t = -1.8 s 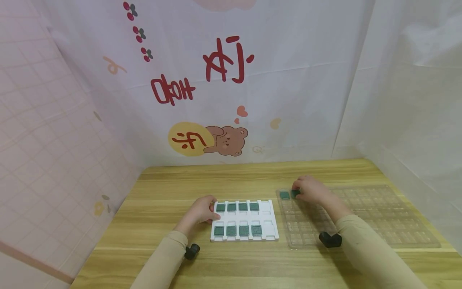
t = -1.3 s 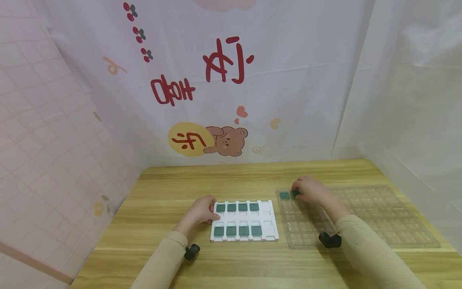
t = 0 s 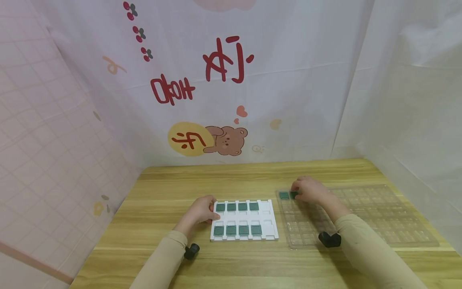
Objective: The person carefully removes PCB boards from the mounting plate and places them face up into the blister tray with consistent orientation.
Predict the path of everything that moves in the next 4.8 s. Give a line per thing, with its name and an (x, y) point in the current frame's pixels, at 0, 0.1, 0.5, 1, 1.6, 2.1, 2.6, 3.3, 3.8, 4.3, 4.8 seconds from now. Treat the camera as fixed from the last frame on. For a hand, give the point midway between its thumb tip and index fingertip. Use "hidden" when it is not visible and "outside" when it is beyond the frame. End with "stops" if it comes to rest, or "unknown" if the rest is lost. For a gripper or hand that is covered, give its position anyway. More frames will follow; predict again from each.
right hand: (296, 196) (296, 196) (295, 196) (295, 194) (287, 189) (276, 189) (265, 197) (256, 204) (254, 208) stops

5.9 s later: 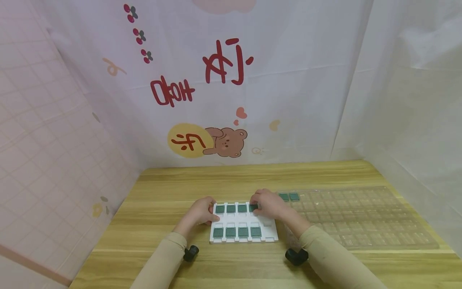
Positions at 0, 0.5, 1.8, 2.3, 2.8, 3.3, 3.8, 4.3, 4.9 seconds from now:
green square PCB: (253, 208) (253, 207) (277, 200) (296, 192) (303, 192) (307, 192) (306, 194) stops
right hand: (253, 211) (253, 209) (278, 203) (296, 195) (304, 194) (308, 195) stops

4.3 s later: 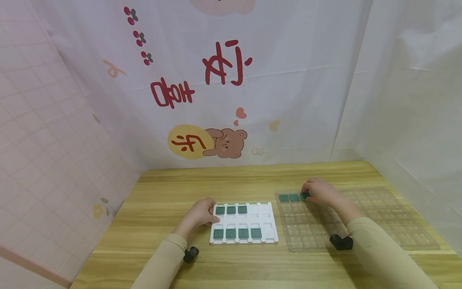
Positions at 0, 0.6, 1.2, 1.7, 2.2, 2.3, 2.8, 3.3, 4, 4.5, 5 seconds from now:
right hand: (306, 198) (306, 198) (306, 198) (307, 194) (308, 194) (307, 194) (299, 196) (287, 203) (272, 214) (261, 221) (257, 229)

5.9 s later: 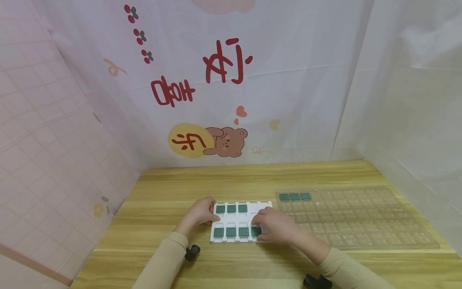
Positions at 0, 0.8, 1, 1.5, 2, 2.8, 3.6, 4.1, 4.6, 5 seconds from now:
green square PCB: (256, 231) (256, 231) (256, 231) (256, 231) (256, 230) (261, 224) (282, 210) (288, 205) stops
right hand: (256, 235) (257, 235) (257, 235) (257, 234) (257, 234) (262, 227) (282, 213) (289, 207) stops

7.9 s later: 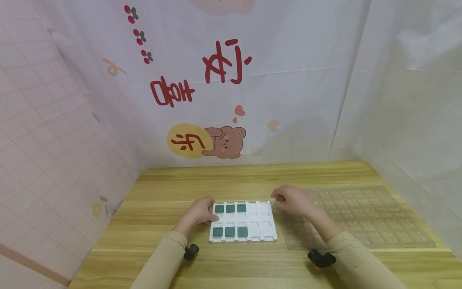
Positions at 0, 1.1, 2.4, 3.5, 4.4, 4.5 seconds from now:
right hand: (276, 201) (244, 205) (241, 210) stops

